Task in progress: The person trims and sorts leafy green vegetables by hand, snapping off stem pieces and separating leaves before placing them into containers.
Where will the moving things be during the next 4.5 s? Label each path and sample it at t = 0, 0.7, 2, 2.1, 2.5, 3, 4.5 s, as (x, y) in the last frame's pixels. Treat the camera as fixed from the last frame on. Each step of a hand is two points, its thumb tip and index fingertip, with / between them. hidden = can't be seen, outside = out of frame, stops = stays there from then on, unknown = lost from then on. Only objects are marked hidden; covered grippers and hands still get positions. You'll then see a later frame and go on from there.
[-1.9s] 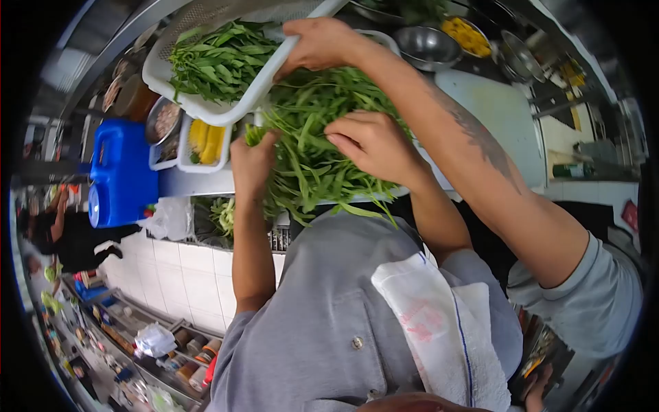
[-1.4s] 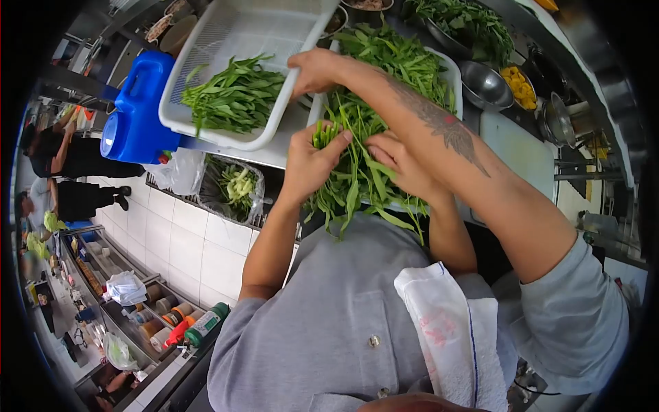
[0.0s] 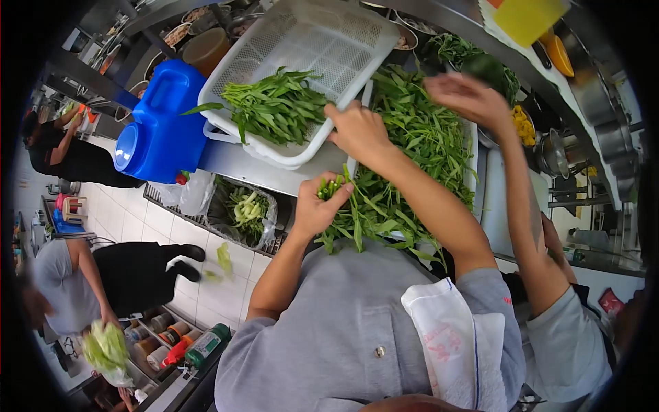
white perforated basket of trimmed greens: (297, 80) (331, 28) (337, 52) stops
bunch of water spinach stems: (338, 204) (321, 195) (325, 161) (337, 159) (339, 143) (366, 164) (299, 141)
left hand: (348, 185)/(344, 189) (334, 182)/(330, 179) (336, 139)/(337, 134) (352, 129)/(351, 124) (339, 91)/(342, 86) (387, 144)/(383, 140) (305, 85)/(312, 97)
right hand: (335, 134)/(331, 113) (359, 46)/(369, 32) (387, 97)/(399, 73) (388, 127)/(398, 97) (427, 161)/(427, 148) (393, 147)/(403, 138) (439, 158)/(439, 152)

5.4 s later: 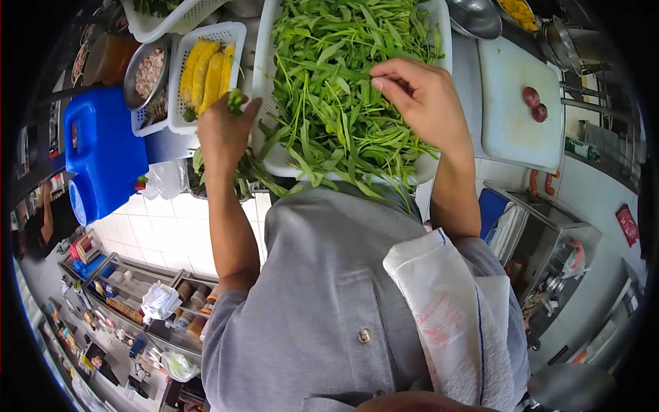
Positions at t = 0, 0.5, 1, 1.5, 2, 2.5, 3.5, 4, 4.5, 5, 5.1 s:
bunch of water spinach stems: (237, 139) (229, 156) (211, 182) (273, 135) (263, 155) (265, 164) (243, 121) (198, 117) (217, 121) (266, 130) (266, 131)
single water spinach stem: hidden hidden hidden hidden (426, 127) (416, 103) (316, 89) (290, 77) (321, 92) (324, 104) (323, 101)
left hand: (256, 101)/(241, 101) (228, 96)/(232, 95) (207, 134)/(206, 120) (290, 94)/(284, 67) (272, 99)/(269, 90) (281, 111)/(276, 97) (285, 90)/(277, 66) (263, 92)/(260, 69) (284, 108)/(295, 84) (311, 116)/(318, 98) (315, 114)/(315, 97)
right hand: (378, 82)/(378, 75) (322, 73)/(313, 64) (315, 74)/(303, 70) (314, 74)/(317, 63) (440, 127)/(439, 114) (468, 107)/(471, 92) (355, 90)/(353, 79) (358, 87)/(348, 76) (373, 100)/(375, 89) (343, 113)/(340, 101) (347, 100)/(347, 86)

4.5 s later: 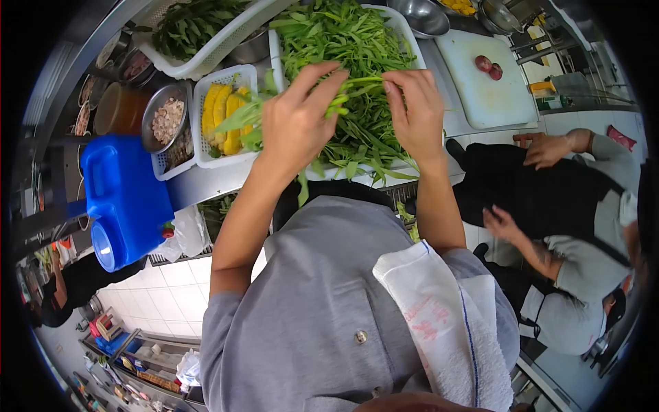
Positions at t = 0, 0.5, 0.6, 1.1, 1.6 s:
bunch of water spinach stems: (278, 115) (314, 124) (314, 125) (279, 127) (285, 124)
left hand: (329, 100)/(340, 76) (346, 108)/(350, 92) (349, 106)/(346, 93) (282, 86)/(274, 82) (292, 86)/(287, 85)
right hand: (388, 84)/(388, 75) (367, 102)/(366, 90) (368, 92)/(368, 80) (399, 61)/(394, 54) (386, 43)/(387, 39)

